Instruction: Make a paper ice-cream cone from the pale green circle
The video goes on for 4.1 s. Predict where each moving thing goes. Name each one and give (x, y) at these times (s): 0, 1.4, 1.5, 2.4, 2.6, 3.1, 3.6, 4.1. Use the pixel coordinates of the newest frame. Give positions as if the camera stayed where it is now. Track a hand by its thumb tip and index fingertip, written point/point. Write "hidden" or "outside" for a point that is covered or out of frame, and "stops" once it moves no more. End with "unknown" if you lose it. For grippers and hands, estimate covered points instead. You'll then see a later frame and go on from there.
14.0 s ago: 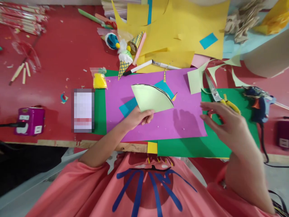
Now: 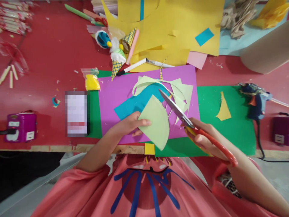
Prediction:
pale green paper circle: (156, 122) (135, 86) (137, 86) (158, 91) (156, 90) (165, 95) (163, 98) (162, 92)
red and yellow handled scissors: (192, 128) (218, 101) stops
pale green paper offcuts: (177, 92) (180, 88) (190, 73) (193, 80) stops
left hand: (152, 121)/(144, 129) (141, 94)/(146, 94) (143, 95)/(147, 96) (147, 91)/(145, 98) (146, 91)/(143, 98) (151, 99)/(151, 102) (146, 97)/(148, 101) (146, 96)/(145, 101)
right hand: (191, 137)/(186, 131) (173, 93)/(166, 86) (182, 82)/(179, 77) (181, 89)/(171, 100) (178, 91)/(170, 98) (163, 103)/(164, 105) (166, 101)/(170, 87) (173, 94)/(174, 88)

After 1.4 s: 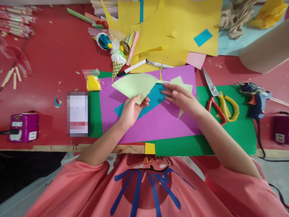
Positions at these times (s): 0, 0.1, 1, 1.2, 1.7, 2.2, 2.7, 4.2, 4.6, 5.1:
pale green paper circle: (135, 86) (137, 86) (158, 90) (156, 89) (165, 95) (163, 97) (162, 92) (153, 100) (156, 104) (154, 89)
pale green paper offcuts: (180, 87) (189, 72) (192, 79) stops
left hand: (141, 94)/(146, 94) (143, 94)/(148, 96) (148, 91)/(145, 98) (146, 90)/(144, 97) (151, 98)/(151, 101) (147, 97)/(148, 101) (146, 95)/(145, 100) (153, 108)/(149, 107) (150, 106)/(147, 106) (126, 90)/(126, 94)
right hand: (173, 92)/(166, 86) (181, 82)/(179, 76) (181, 88)/(171, 99) (177, 90)/(170, 98) (163, 102)/(164, 104) (166, 100)/(170, 87) (173, 93)/(174, 88) (151, 125)/(151, 96) (163, 115)/(162, 95) (184, 88)/(185, 90)

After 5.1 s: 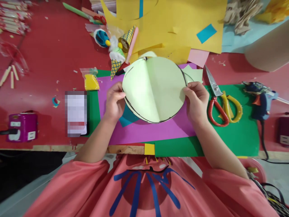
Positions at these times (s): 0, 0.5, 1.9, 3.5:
pale green paper circle: (154, 89) (158, 74) (160, 96) (150, 82)
left hand: (124, 90)/(124, 94) (123, 88)/(120, 92) (137, 90)/(138, 91) (131, 91)/(133, 86)
right hand: (185, 88)/(186, 89) (190, 84)/(193, 86) (190, 87)/(187, 85) (212, 109)/(221, 97)

